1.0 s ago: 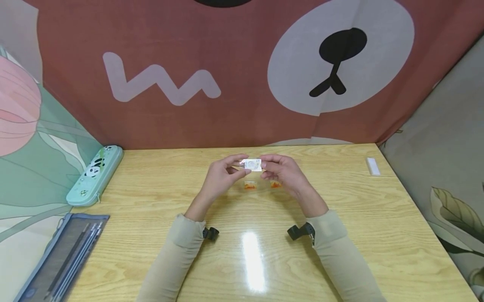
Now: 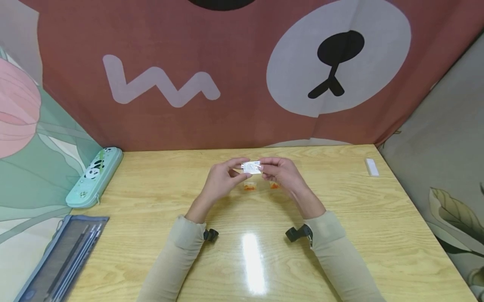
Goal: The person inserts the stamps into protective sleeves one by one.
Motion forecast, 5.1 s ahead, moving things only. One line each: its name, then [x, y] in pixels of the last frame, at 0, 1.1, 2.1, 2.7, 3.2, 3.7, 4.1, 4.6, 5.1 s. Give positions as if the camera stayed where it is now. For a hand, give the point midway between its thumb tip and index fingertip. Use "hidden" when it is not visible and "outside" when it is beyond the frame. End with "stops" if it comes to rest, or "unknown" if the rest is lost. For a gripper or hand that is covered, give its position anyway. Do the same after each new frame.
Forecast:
white stamp in clear sleeve: [252, 168] [250, 168] [223, 169] [215, 178] [217, 184] stops
left hand: [252, 168] [250, 169] [224, 170] [217, 178] [218, 175] [231, 158] [240, 157] [245, 159] [246, 162]
right hand: [261, 164] [259, 164] [264, 163] [268, 168] [265, 172] [259, 175] [253, 178] [253, 181] [253, 185]

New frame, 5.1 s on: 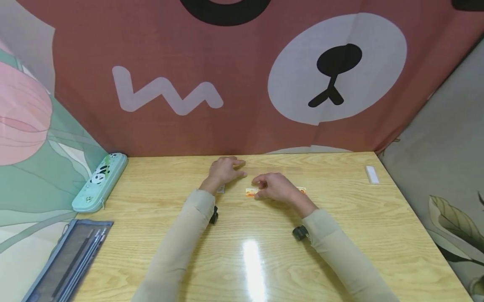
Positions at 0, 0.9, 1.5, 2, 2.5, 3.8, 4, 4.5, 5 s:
orange and yellow stamp: [252, 192] [252, 192] [257, 186] [271, 169] [277, 164] [276, 165] stops
right hand: [255, 191] [257, 194] [263, 187] [276, 172] [282, 165] [281, 164] stops

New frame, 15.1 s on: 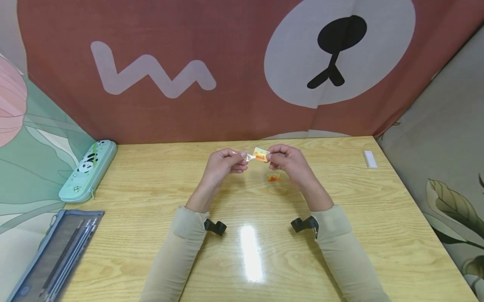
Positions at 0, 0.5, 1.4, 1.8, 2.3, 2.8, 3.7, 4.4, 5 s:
left hand: [246, 156] [246, 157] [252, 160] [253, 158] [255, 155] [255, 157] [253, 158] [254, 159] [254, 162]

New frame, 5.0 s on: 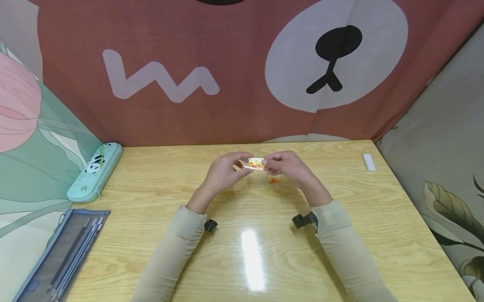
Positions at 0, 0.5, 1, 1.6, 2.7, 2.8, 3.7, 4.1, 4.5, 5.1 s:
orange and yellow stamp: [256, 164] [255, 164] [252, 161] [247, 163] [246, 174] stops
clear plastic sleeve: [253, 164] [252, 164] [251, 162] [244, 162] [246, 174] stops
orange and yellow stamp: [275, 180] [275, 180] [275, 180] [275, 180] [275, 180] [275, 180] [275, 180] [275, 181] [273, 182] [274, 165]
clear plastic sleeve: hidden hidden hidden [270, 159] [270, 159] [270, 159] [270, 159] [270, 159] [272, 159] [260, 152]
left hand: [255, 164] [257, 165] [254, 162] [249, 163] [255, 160] [257, 157] [269, 156] [271, 158] [270, 161] [263, 156]
right hand: [264, 162] [264, 164] [267, 159] [279, 159] [283, 173] [283, 174] [278, 180] [277, 181] [277, 183] [277, 167]

